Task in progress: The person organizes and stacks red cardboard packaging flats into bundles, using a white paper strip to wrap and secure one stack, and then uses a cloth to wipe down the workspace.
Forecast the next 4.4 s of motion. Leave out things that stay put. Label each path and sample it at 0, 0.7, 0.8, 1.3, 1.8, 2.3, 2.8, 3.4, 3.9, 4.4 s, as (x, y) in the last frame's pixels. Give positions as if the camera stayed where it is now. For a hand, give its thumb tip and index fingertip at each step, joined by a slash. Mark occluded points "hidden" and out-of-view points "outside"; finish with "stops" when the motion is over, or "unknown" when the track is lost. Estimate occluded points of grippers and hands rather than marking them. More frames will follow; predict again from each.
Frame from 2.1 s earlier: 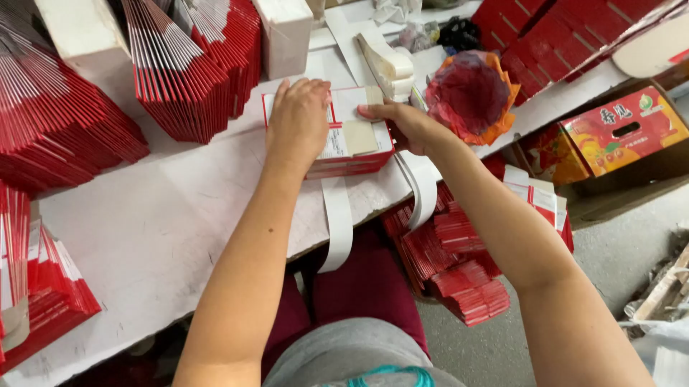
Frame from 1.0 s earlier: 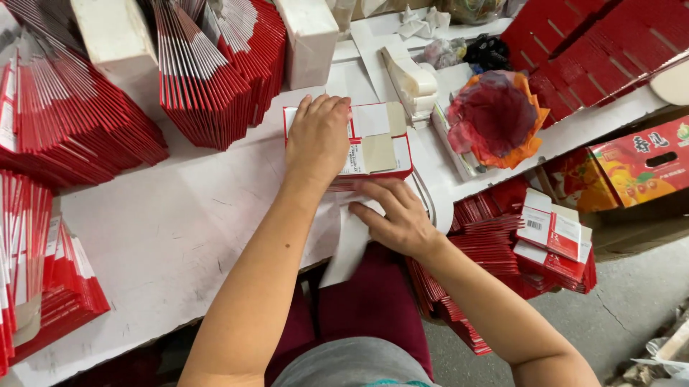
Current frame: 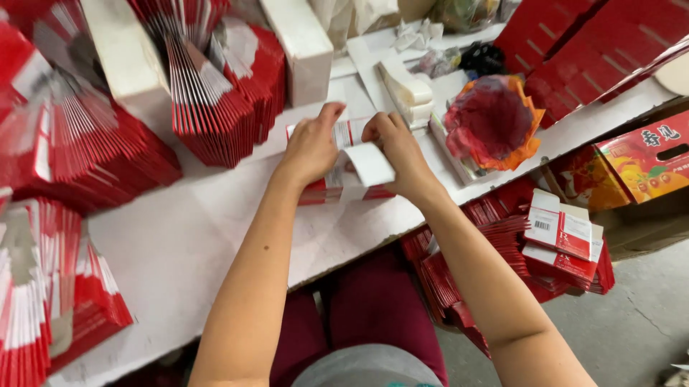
stack of red and white carton flats (bundle): (342, 163) (354, 160) (352, 161) (356, 163) (358, 160) (358, 164) (354, 160) (357, 175) (352, 169) (350, 175)
white paper strip: (366, 168) (352, 155) (352, 156) (353, 156) (353, 152) (349, 166) (352, 164) (356, 166) (349, 163) (347, 172)
left hand: (325, 139)/(343, 108) (354, 128)/(338, 126) (353, 127)/(339, 127) (359, 128)/(334, 114) (355, 126)/(350, 123) (354, 122)/(344, 121) (351, 121)/(342, 121) (361, 137)/(345, 130) (356, 132)/(343, 126) (354, 133)/(345, 127)
right hand: (356, 163)/(367, 140) (372, 176)/(333, 173) (374, 175)/(327, 175) (386, 179)/(330, 182) (385, 176)/(329, 179) (343, 115)/(335, 75) (344, 117)/(334, 103) (354, 104)/(368, 70) (359, 128)/(365, 128) (359, 128)/(363, 126)

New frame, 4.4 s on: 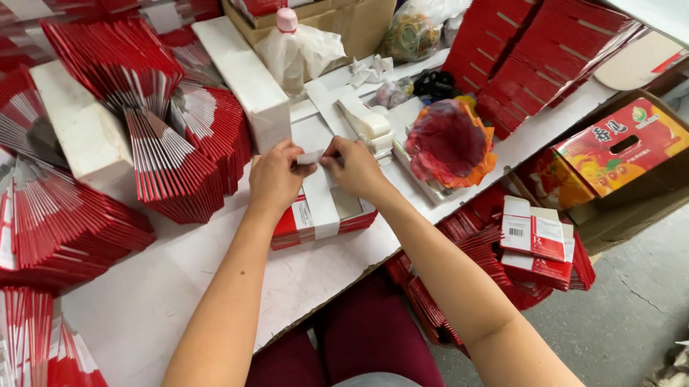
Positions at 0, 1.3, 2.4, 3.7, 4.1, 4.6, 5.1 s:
stack of red and white carton flats (bundle): (321, 206) (317, 190) (313, 197) (304, 193) stops
white paper strip: (320, 201) (317, 189) (313, 192) (307, 192) (322, 205) (322, 210) (311, 207)
left hand: (320, 165)/(310, 160) (324, 227)/(322, 198) (323, 233)/(322, 198) (319, 228)/(317, 192) (318, 228)/(293, 157) (317, 225)/(288, 154) (319, 233)/(293, 156)
right hand: (324, 159)/(328, 157) (392, 142)/(386, 142) (364, 124)/(361, 109) (367, 141)/(367, 130) (319, 199)/(319, 188) (315, 204)/(316, 189) (320, 227)/(307, 209)

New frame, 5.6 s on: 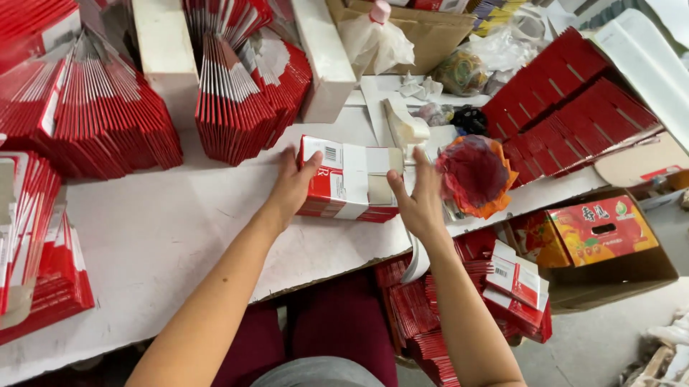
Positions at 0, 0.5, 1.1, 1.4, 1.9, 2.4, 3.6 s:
stack of red and white carton flats (bundle): (350, 180) (351, 213) (330, 217) (327, 215) (317, 231) (329, 226) (352, 238)
white paper strip: (354, 183) (357, 212) (332, 216) (309, 219) (287, 250) (327, 255) (352, 230)
left hand: (330, 158)/(304, 132) (323, 258)/(300, 175) (296, 266)/(275, 189) (292, 287)/(249, 184) (324, 279)/(280, 216) (318, 284)/(286, 225) (299, 263)/(296, 219)
right hand: (380, 181)/(418, 143) (374, 252)/(399, 179) (356, 259)/(373, 189) (358, 252)/(357, 170) (328, 269)/(300, 182) (381, 282)/(406, 154) (379, 252)/(368, 228)

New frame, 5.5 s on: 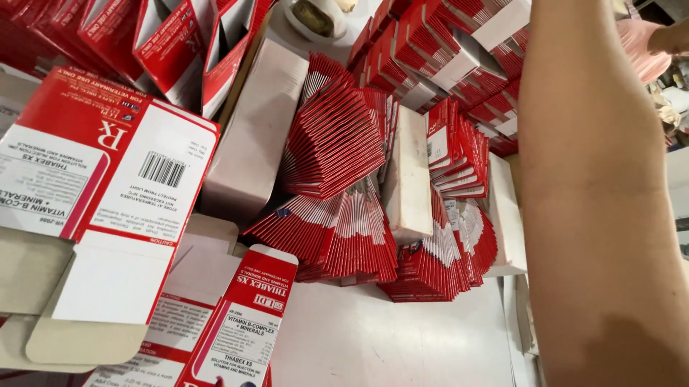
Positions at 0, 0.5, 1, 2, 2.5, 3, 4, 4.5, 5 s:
right hand: (495, 19)/(493, 17) (625, 121)/(631, 99) (449, 229)/(446, 211) outside outside outside outside outside outside

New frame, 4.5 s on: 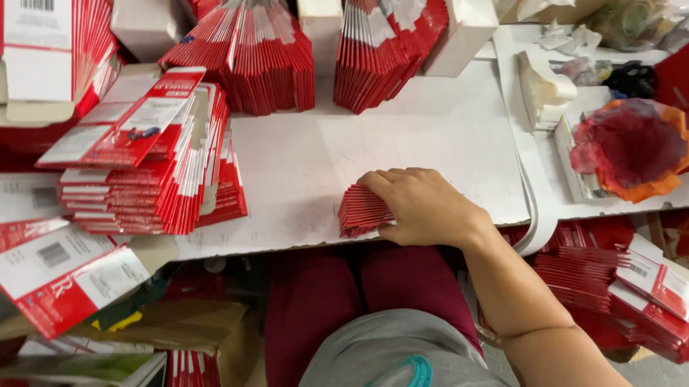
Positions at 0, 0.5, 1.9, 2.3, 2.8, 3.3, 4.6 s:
handful of red carton flats: (366, 210) (363, 232) (382, 186) (379, 189) (379, 191) (380, 194) (383, 186)
right hand: (388, 227)/(371, 188) (380, 240)/(360, 208) (371, 226)/(372, 217) (374, 221)/(369, 223) (375, 225)/(372, 222) (374, 232)/(369, 216) (377, 225)/(370, 201)

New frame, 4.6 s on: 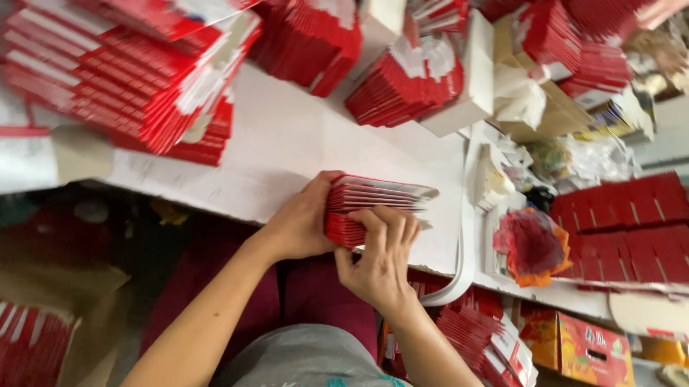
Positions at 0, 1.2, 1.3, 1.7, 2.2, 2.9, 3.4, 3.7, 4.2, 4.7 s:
handful of red carton flats: (371, 204) (355, 166) (355, 164) (350, 162) (364, 164) (354, 177) (375, 174) (379, 174) (367, 176) (347, 168)
small stack of red carton flats: hidden (414, 222) (421, 213) (446, 172) (455, 178) hidden hidden hidden hidden hidden
left hand: (349, 243)/(347, 178) (327, 181)/(324, 166) (327, 180)/(325, 165) (327, 182)/(324, 162) (333, 191)/(322, 157) (255, 256)/(236, 235) outside outside unknown
right hand: (349, 241)/(359, 214) (404, 258)/(413, 255) (417, 247)/(422, 240) (439, 220)/(452, 197) (374, 207)/(381, 195) (362, 166)/(356, 141) (380, 158)/(381, 156) (386, 159)/(387, 159) (376, 164)/(371, 156) (352, 150)/(348, 144)

